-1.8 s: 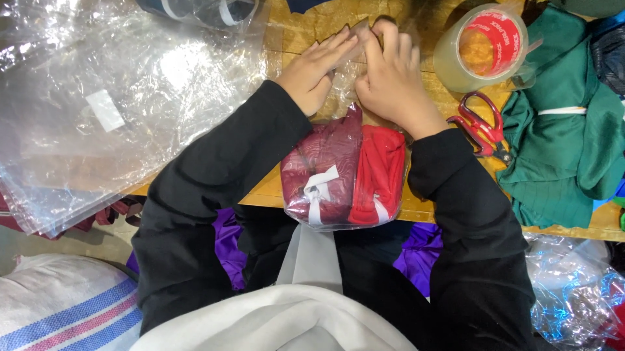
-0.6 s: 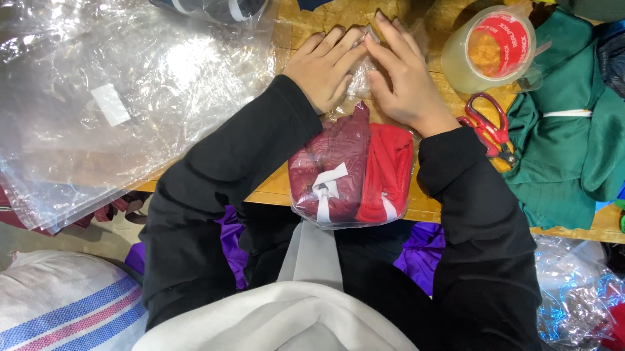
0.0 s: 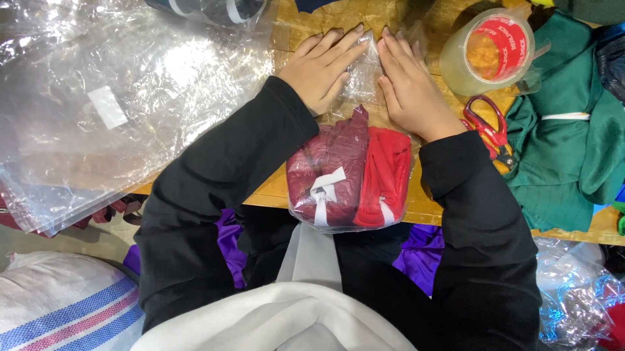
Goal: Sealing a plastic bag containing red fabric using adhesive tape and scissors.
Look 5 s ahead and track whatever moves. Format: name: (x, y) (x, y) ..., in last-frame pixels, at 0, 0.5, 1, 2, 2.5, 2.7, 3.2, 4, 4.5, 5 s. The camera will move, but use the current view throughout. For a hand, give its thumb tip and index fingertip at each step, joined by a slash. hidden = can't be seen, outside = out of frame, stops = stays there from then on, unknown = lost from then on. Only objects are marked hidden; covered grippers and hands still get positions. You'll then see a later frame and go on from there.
strip of clear tape: hidden hidden hidden hidden hidden (521, 21) (509, 34) (382, 99) (365, 99) (361, 101)
left hand: (345, 73)/(364, 43) (351, 77)/(368, 41) (353, 81)/(371, 45) (362, 94)/(371, 41) (363, 94)/(372, 40) (363, 94)/(371, 40) (363, 94)/(371, 40) (363, 92)/(370, 43) (358, 82)/(370, 43) (356, 78)/(369, 43)
right hand: (380, 78)/(379, 42) (381, 91)/(373, 77) (386, 90)/(376, 69) (451, 66)/(430, 53) (531, 18)/(548, 10) (531, 14)/(528, 21) (524, 31)/(519, 36) (386, 93)/(389, 99) (369, 92)/(374, 103) (367, 92)/(371, 104)

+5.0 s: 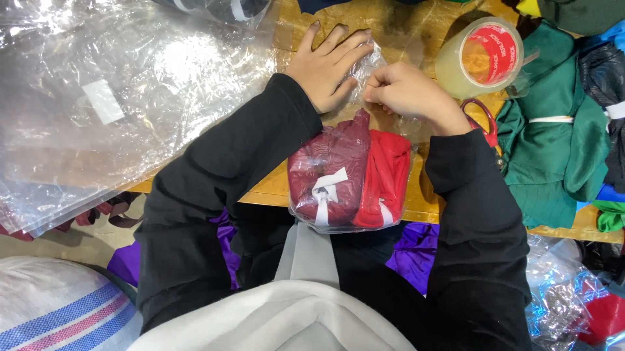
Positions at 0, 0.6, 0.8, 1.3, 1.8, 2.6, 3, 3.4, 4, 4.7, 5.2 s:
left hand: (356, 78)/(369, 45) (355, 79)/(369, 46) (356, 78)/(369, 45) (356, 79)/(369, 45) (356, 76)/(369, 44) (358, 91)/(370, 44) (360, 92)/(370, 43) (358, 84)/(369, 44) (356, 77)/(369, 36) (357, 86)/(368, 44) (340, 67)/(347, 56)
right hand: (367, 92)/(371, 104) (363, 98)/(372, 109) (365, 95)/(372, 107) (366, 94)/(372, 107) (365, 94)/(373, 108) (369, 95)/(390, 102) (363, 101)/(395, 105) (368, 118)/(360, 103) (399, 92)/(376, 75) (394, 90)/(373, 82) (382, 69)/(385, 61)

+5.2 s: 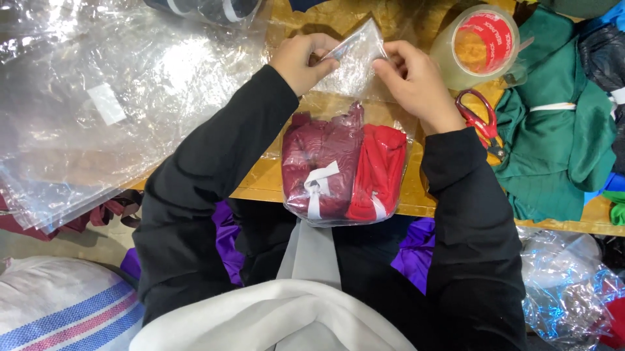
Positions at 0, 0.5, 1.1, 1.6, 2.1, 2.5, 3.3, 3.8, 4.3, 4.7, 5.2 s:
left hand: (335, 63)/(343, 51) (321, 73)/(324, 61) (319, 74)/(324, 64) (318, 77)/(315, 76) (314, 74)/(319, 75) (305, 69)/(316, 70) (332, 103)/(357, 91) (334, 103)/(360, 96) (336, 101)/(359, 97) (334, 98)/(357, 99) (348, 91)/(347, 87)
right hand: (376, 62)/(380, 55) (382, 81)/(377, 58) (364, 76)/(386, 72) (371, 79)/(366, 68) (380, 85)/(358, 81) (389, 97)/(358, 88) (393, 91)/(390, 77) (397, 88)/(398, 87) (405, 87)/(399, 87) (406, 92)/(400, 91) (384, 91)/(382, 83)

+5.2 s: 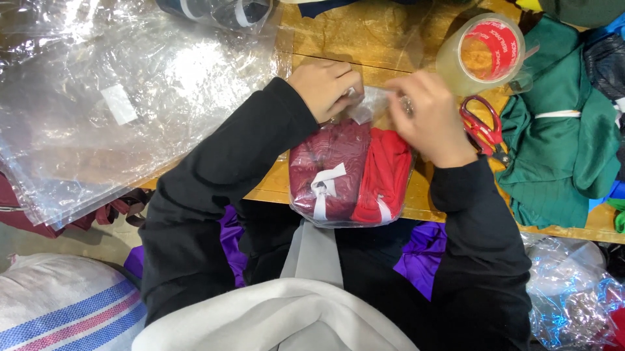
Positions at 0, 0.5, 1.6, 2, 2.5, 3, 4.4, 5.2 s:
left hand: (355, 96)/(354, 91) (340, 98)/(346, 99) (341, 89)/(331, 85) (337, 89)/(332, 77) (330, 87)/(334, 81) (329, 91)/(332, 81) (320, 104)/(313, 108) (338, 105)/(338, 104)
right hand: (391, 96)/(389, 88) (371, 111)/(378, 102) (377, 105)/(384, 91) (378, 107)/(388, 87) (387, 102)/(387, 92) (389, 101)/(397, 100) (417, 118)/(405, 121) (386, 108)/(390, 105)

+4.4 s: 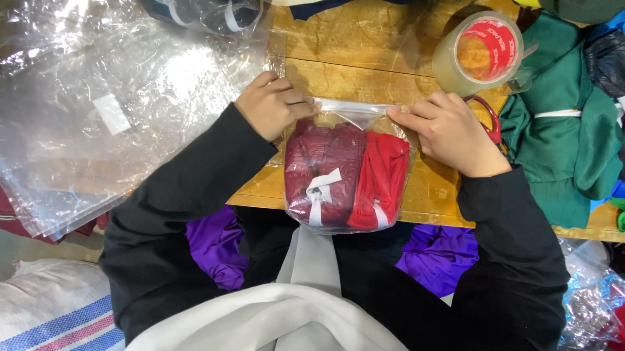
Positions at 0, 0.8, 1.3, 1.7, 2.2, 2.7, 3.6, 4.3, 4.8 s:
clear plastic bag with red and maroon fabric: (347, 169) (347, 168) (346, 169) (351, 155) stops
left hand: (313, 106)/(306, 111) (331, 107)/(332, 105) (330, 109)/(324, 97) (325, 87)/(329, 89) (318, 99)/(310, 103) (323, 96)/(313, 104) (335, 107)/(329, 85) (322, 108)/(324, 98) (314, 98)/(325, 97)
right hand: (412, 119)/(400, 122) (381, 110)/(385, 106) (381, 109)/(394, 107) (396, 104)/(398, 105) (419, 124)/(394, 121) (421, 124)/(395, 121) (387, 110)/(390, 103) (398, 115)/(393, 106) (402, 102)/(395, 96)

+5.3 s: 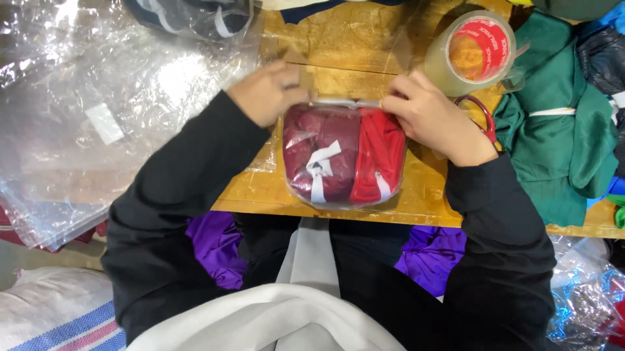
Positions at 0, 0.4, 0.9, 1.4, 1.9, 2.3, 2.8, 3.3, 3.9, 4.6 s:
clear plastic bag with red and maroon fabric: (344, 155) (345, 158) (345, 162) (346, 162) (345, 163) (344, 162) (344, 162) (343, 164) (341, 173) (344, 107)
left hand: (295, 97)/(311, 98) (302, 103)/(300, 102) (295, 107)/(297, 113) (297, 136)/(314, 110) (323, 125)/(316, 120) (339, 113)/(321, 99) (336, 114)/(330, 105) (341, 114)/(334, 105) (347, 124)/(341, 108) (351, 54)/(335, 52)
right hand: (393, 105)/(392, 111) (395, 109)/(393, 117) (408, 123)/(390, 121) (419, 129)/(399, 108) (410, 129)/(386, 117) (404, 128)/(386, 121) (392, 100)/(386, 96) (379, 117)/(382, 115) (381, 134)/(381, 131) (390, 42)/(409, 60)

